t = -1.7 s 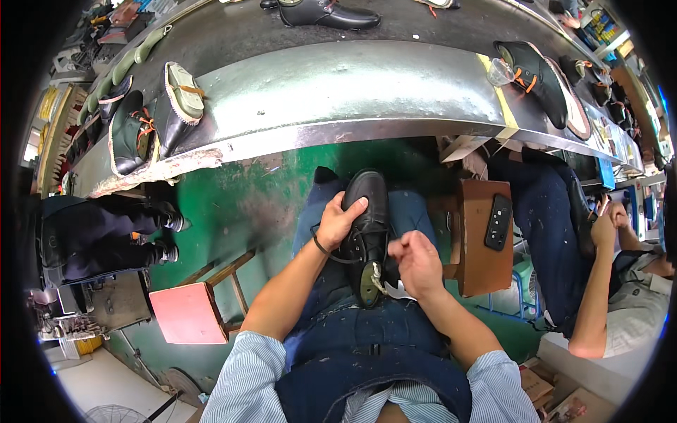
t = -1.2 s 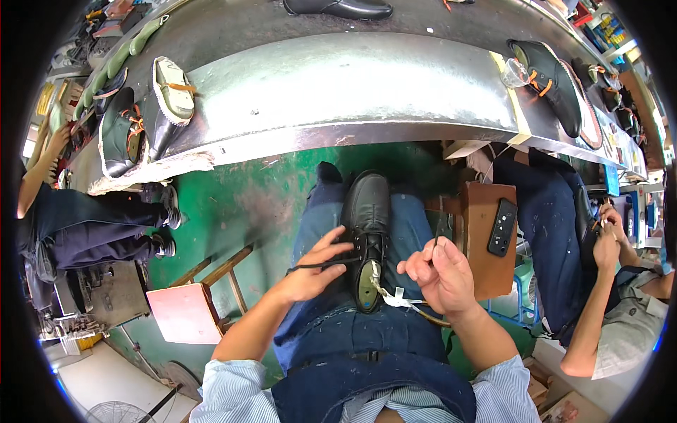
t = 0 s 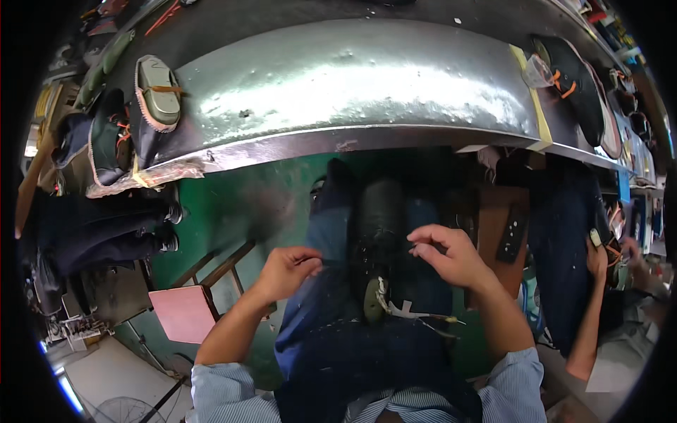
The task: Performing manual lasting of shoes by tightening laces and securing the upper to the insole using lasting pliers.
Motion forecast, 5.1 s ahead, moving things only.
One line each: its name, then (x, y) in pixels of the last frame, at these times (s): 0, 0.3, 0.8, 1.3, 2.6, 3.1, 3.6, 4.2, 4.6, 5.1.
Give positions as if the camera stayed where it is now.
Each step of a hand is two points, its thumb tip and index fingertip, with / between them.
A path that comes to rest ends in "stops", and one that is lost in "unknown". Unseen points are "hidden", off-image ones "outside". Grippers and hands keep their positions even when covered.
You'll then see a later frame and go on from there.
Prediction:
black shoe with black laces: (379, 249) (381, 248) (380, 242) (380, 241) (374, 249) (360, 254) (371, 260) (326, 293) (319, 280) (325, 277)
metal lasting pliers: (419, 316) (419, 316) (419, 316) (419, 316) hidden (418, 310) (449, 311) (379, 297) (359, 261) (350, 245)
left hand: (319, 259)/(320, 246) (363, 267)/(365, 259) (362, 280)/(368, 281) (377, 265)/(384, 258) (386, 194)/(375, 186) (335, 198)/(345, 183) (397, 223)/(394, 193) (325, 280)/(317, 235) (313, 250)/(309, 224) (321, 243)/(317, 211)
right hand: (419, 247)/(412, 239) (416, 243)/(410, 243) (399, 237)/(400, 231) (385, 271)/(382, 267) (381, 315)/(386, 309) (423, 327)/(432, 307) (446, 323)/(441, 313) (381, 318)/(369, 316) (360, 278)/(361, 263) (353, 277)/(361, 264)

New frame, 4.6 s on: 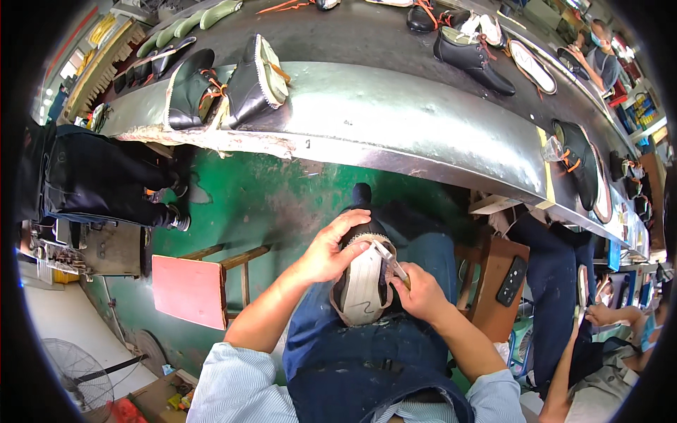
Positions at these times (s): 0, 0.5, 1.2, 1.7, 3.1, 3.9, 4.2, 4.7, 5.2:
black shoe with black laces: (363, 273) (366, 273) (405, 273) (412, 269) (424, 257) (425, 254) (426, 258) (418, 260) (419, 259)
metal lasting pliers: (395, 266) (396, 247) (435, 287) (423, 293) (412, 302) (441, 261) (439, 278) (451, 231) (439, 251)
left hand: (364, 246)/(367, 223) (369, 243)/(374, 215) (384, 277)/(394, 267) (398, 301)/(393, 263) (386, 254)/(395, 253) (410, 265)/(413, 244) (407, 275)/(420, 251) stops
right hand: (394, 280)/(397, 268) (396, 273)/(401, 265) (418, 295)/(417, 294) (444, 302)/(440, 285) (407, 316)/(415, 304) (450, 266)/(449, 254) (448, 291)/(452, 275) (455, 254)/(453, 245) (444, 262)/(447, 261)

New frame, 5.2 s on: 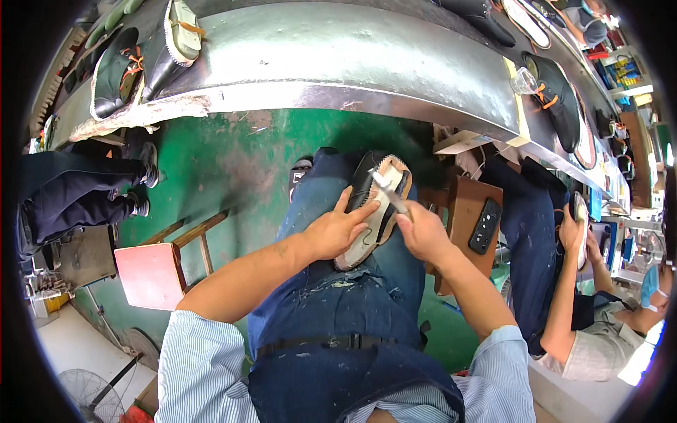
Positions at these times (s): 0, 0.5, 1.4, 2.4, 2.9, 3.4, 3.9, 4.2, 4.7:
black shoe with black laces: (374, 209) (373, 211) (365, 202) (370, 225) (371, 218) stops
metal lasting pliers: (394, 199) (392, 213) (416, 246) (393, 222) (388, 231) (421, 215) (396, 255) (381, 251) (392, 264)
left hand: (362, 227)/(375, 203) (349, 238)/(336, 215) (337, 244)/(334, 196) (353, 197)/(360, 194) (370, 196)/(367, 182) (379, 196)/(370, 186) (383, 202)/(367, 190) (386, 204)/(368, 193) (373, 230)/(361, 186)
right hand: (400, 212)/(406, 210) (396, 236)/(404, 241) (411, 269)/(407, 268) (405, 246)/(412, 244) (387, 248)/(383, 253) (422, 238)/(414, 242) (417, 277)/(412, 250) (409, 269)/(413, 252) (410, 277)/(410, 262)

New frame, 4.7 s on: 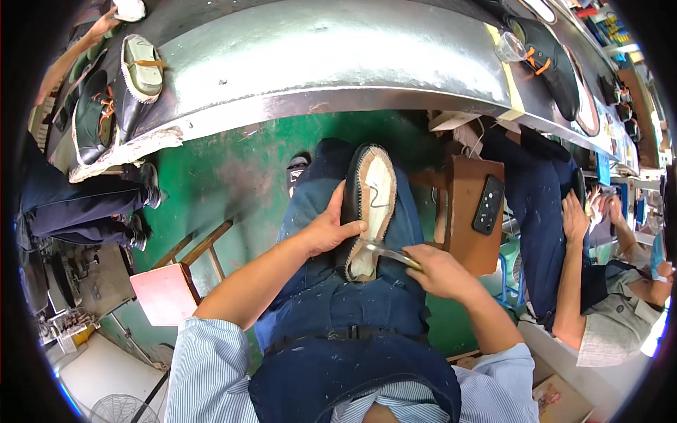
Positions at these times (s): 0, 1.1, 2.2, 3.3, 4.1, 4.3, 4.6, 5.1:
black shoe with black laces: (368, 213) (362, 210) (353, 228) outside outside stops
metal lasting pliers: (394, 255) (394, 220) hidden (390, 238) (390, 238) (390, 238) (395, 251) outside
left hand: (367, 226)/(351, 180) (357, 253)/(333, 200) (325, 198)/(365, 204) (278, 126)/(284, 104) (290, 90)/(284, 66) (295, 82)/(290, 62) (284, 79)/(277, 58) outside
right hand: (411, 268)/(409, 253) (396, 241)/(398, 244) (381, 223)/(377, 198) outside (443, 64)/(447, 51) (391, 281)/(405, 261) (405, 283)/(419, 260) outside

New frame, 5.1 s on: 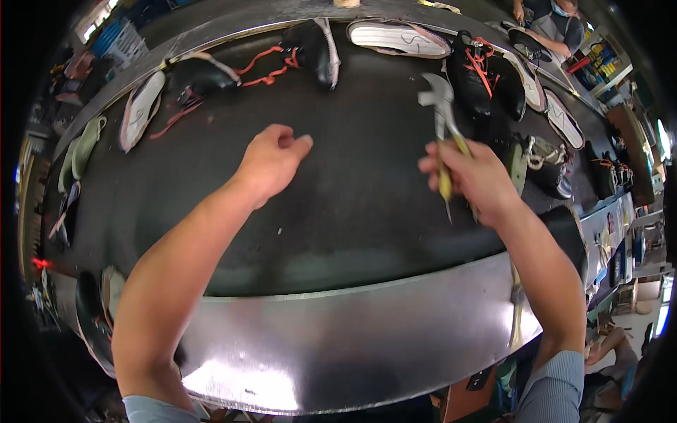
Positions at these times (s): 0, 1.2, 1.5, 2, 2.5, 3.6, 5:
metal lasting pliers: (444, 127) outside outside outside outside stops
black shoe with brown laces: (399, 39) outside outside (351, 420) outside outside outside
left hand: (313, 144)/(294, 136) outside/(206, 414) (300, 422)/outside (345, 391)/(347, 378) (346, 386)/(343, 374) outside outside
right hand: (444, 146)/(434, 152) outside outside outside outside outside outside

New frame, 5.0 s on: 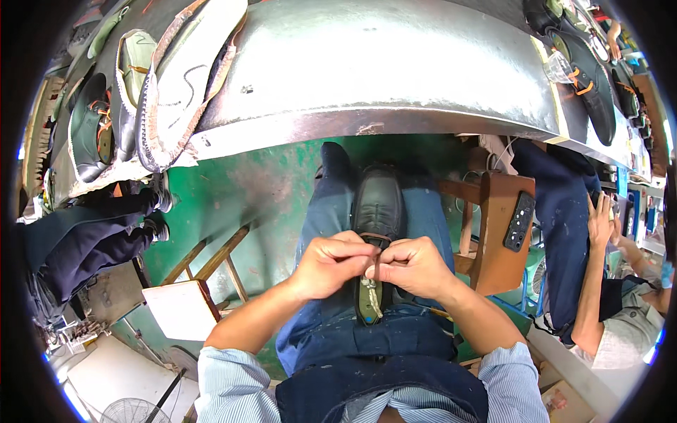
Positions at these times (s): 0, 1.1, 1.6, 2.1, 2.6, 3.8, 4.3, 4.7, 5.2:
metal lasting pliers: (428, 310) (428, 310) (427, 320) (379, 369) (383, 327) (399, 249) (442, 253) (478, 273) (432, 304)
black shoe with brown laces: (376, 238) (370, 247) (378, 255) (337, 290) (342, 277) (353, 242) (396, 239) (391, 295) (398, 233)
left hand: (366, 258)/(375, 248) (376, 223)/(356, 194) (407, 202)/(402, 189) (354, 301)/(322, 233) (343, 264)/(329, 212) (334, 237)/(317, 192) (377, 298)/(356, 234) (411, 291)/(410, 211) (378, 200)/(392, 211)
right hand: (370, 271)/(369, 267) (418, 314)/(420, 293) (445, 325)/(443, 301) (408, 347)/(392, 319) (410, 299)/(402, 295) (390, 257)/(399, 236) (410, 267)/(410, 242) (457, 275)/(458, 264) (426, 299)/(413, 293)

